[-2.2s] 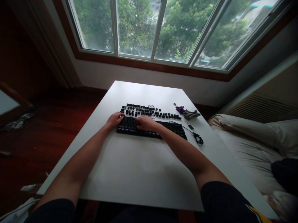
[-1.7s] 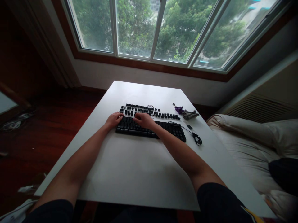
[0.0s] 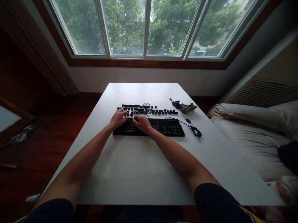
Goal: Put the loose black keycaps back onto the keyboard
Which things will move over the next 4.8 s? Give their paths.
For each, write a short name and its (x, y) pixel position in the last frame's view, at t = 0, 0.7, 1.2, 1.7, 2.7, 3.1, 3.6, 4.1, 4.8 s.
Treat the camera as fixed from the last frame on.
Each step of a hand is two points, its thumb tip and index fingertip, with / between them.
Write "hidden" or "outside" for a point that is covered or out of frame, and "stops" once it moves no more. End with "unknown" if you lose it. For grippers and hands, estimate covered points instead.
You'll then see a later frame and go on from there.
small black keycap: (131, 115) (132, 113) (130, 122) (131, 124) (130, 124) hidden hidden hidden hidden
left hand: (128, 117)/(129, 115) (133, 115)/(134, 114) (129, 124)/(131, 123) (131, 126)/(132, 125) (132, 113)/(127, 118) (135, 114)/(131, 119) (140, 127)/(136, 129) (129, 116)/(130, 114) (130, 115)/(130, 114)
right hand: (134, 120)/(135, 121) (136, 118)/(137, 121) (136, 119)/(137, 121) (136, 119)/(136, 121) (138, 116)/(138, 119) stops

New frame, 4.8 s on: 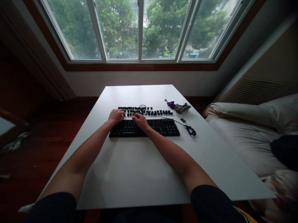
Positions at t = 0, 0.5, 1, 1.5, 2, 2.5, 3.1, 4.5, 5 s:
small black keycap: (123, 116) (122, 122) (123, 125) (123, 125) (122, 125) (122, 126) hidden hidden hidden
left hand: (124, 117)/(125, 116) (122, 125)/(123, 125) (122, 128)/(123, 128) (121, 127)/(122, 128) (121, 128)/(121, 128) (126, 116)/(121, 121) (126, 120)/(123, 122) (124, 127)/(119, 127) (124, 128)/(120, 127)
right hand: (133, 117)/(133, 120) (132, 118)/(133, 120) (132, 117)/(132, 120) (132, 118)/(132, 120) (131, 118)/(132, 120) (131, 118)/(132, 120) (131, 118)/(132, 121) (132, 120)/(135, 122) (131, 128)/(136, 127)

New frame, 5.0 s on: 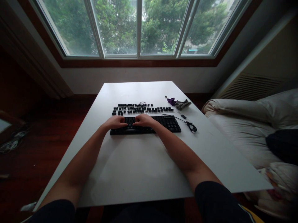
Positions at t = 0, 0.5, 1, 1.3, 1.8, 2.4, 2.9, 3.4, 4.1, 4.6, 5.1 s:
small black keycap: (122, 113) (122, 113) (122, 113) (122, 113) (122, 113) (123, 112) (123, 113) (121, 120) (122, 122) (122, 123) hidden
left hand: (127, 125)/(122, 124) (126, 125)/(122, 124) (127, 125)/(122, 124) (127, 125)/(122, 124) (122, 115)/(123, 114) (123, 114)/(125, 113) (124, 115)/(125, 114) (120, 122)/(122, 121) (121, 125)/(123, 125) (123, 113)/(119, 117) (127, 117)/(122, 121)
right hand: (133, 125)/(138, 124) (136, 125)/(139, 124) (136, 125)/(139, 124) (136, 126)/(139, 124) (137, 122)/(140, 123) stops

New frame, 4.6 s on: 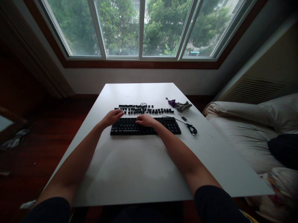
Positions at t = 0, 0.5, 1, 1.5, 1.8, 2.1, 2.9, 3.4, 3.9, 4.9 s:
small black keycap: (119, 113) (119, 113) (119, 113) (119, 113) (120, 113) (120, 113) (118, 121) (117, 122) stops
left hand: (124, 114)/(119, 118) (128, 117)/(122, 121) (119, 114)/(117, 116) (121, 114)/(120, 113) (122, 114)/(120, 113) (122, 114)/(121, 113) (119, 124)/(119, 122) (116, 124)/(117, 123) (117, 126)/(118, 126) (123, 118)/(119, 122)

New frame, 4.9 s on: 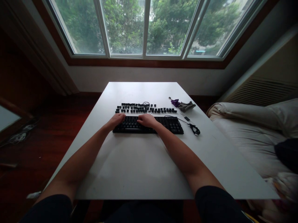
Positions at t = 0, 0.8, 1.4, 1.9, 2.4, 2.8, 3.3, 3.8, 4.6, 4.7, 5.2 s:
wide black keycap: (117, 111) (117, 111) (118, 111) (115, 117) (118, 120) stops
left hand: (127, 116)/(122, 119) (116, 112)/(116, 110) (118, 113)/(118, 112) (116, 120)/(116, 121) (121, 123)/(120, 121) (120, 118)/(121, 119) (119, 121)/(121, 119) (118, 117)/(122, 117) (117, 122)/(117, 121) (118, 123)/(118, 122) (117, 124)/(118, 123)

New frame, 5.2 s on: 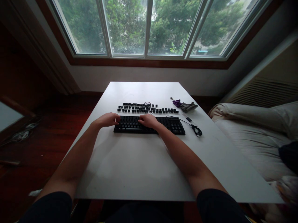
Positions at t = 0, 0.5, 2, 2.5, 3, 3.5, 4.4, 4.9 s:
small black keycap: (119, 110) hidden (119, 109) (119, 112) (119, 117) (118, 117) (119, 117) hidden
left hand: (118, 124)/(119, 123) (122, 117)/(118, 118) (119, 111)/(120, 108) (120, 113)/(120, 113) (119, 120)/(120, 119) (119, 120)/(119, 119) (126, 112)/(121, 115) (119, 110)/(116, 114)
right hand: (139, 121)/(141, 122) (139, 121)/(142, 122) (127, 130)/(130, 121) (128, 129)/(130, 121) (127, 129)/(130, 121) stops

